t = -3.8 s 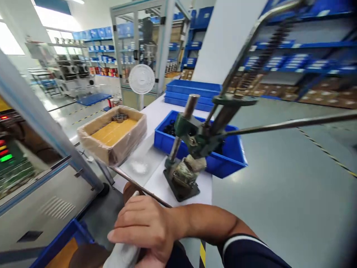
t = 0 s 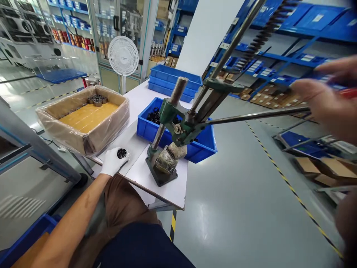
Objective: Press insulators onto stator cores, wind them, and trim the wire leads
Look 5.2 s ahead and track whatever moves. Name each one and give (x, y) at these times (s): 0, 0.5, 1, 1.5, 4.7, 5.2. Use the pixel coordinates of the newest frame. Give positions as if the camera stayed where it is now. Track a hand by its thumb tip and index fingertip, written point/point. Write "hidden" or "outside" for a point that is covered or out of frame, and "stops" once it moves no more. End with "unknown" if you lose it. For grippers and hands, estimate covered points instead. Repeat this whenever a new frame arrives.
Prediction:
press lever with red knob: (290, 112) (290, 112) (237, 142) (206, 160) (261, 118) (261, 118)
metal stator core: (121, 155) (154, 156) (169, 157) (167, 159) hidden hidden
metal stator core: hidden hidden hidden hidden (71, 169) (101, 205)
black plastic insulator: (122, 153) (155, 154) hidden hidden hidden hidden
left hand: (128, 159)/(124, 152) (161, 164)/(157, 149) (179, 164)/(173, 151) (178, 165)/(174, 149) (61, 158)/(76, 145) (120, 221)/(108, 177)

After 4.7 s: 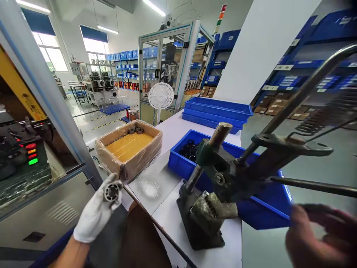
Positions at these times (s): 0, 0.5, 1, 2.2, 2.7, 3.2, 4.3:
metal stator core: (112, 192) (130, 244) (129, 249) (160, 174) (147, 202) (135, 222) (138, 242)
black plastic insulator: hidden (138, 250) (138, 253) (160, 173) (148, 202) hidden hidden
black plastic insulator: hidden hidden hidden hidden hidden (282, 186) (147, 247)
left hand: (107, 181)/(118, 170) outside/(139, 211) outside/(141, 215) (168, 181)/(162, 168) (154, 210)/(152, 190) (129, 227)/(140, 197) (155, 253)/(148, 219)

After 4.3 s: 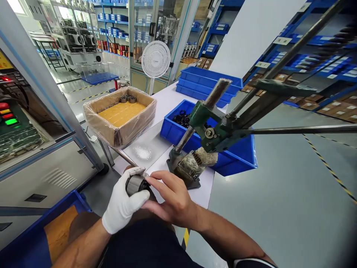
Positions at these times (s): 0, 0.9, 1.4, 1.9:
press lever with red knob: (324, 130) (324, 130) outside outside
metal stator core: (136, 186) (145, 150) (162, 150) (192, 158)
black plastic insulator: (144, 187) (145, 148) (162, 148) hidden
left hand: (150, 190)/(143, 170) (152, 151)/(148, 144) (168, 157)/(164, 141) (206, 169)/(199, 156)
right hand: (142, 208)/(146, 180) (221, 177)/(228, 147) unknown

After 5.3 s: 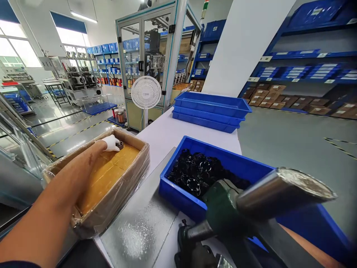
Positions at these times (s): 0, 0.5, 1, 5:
metal stator core: hidden (99, 170) (36, 239) hidden
metal stator core: (119, 144) (109, 170) stops
left hand: (120, 149)/(118, 146) (106, 173)/(105, 164) outside/(58, 205) unknown

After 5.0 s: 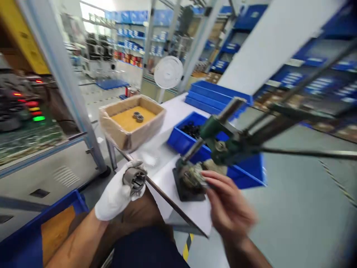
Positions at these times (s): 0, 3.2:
press lever with red knob: (329, 154) outside
metal stator core: (135, 179) (202, 171)
left hand: (131, 187)/(140, 164) (213, 182)/(208, 167)

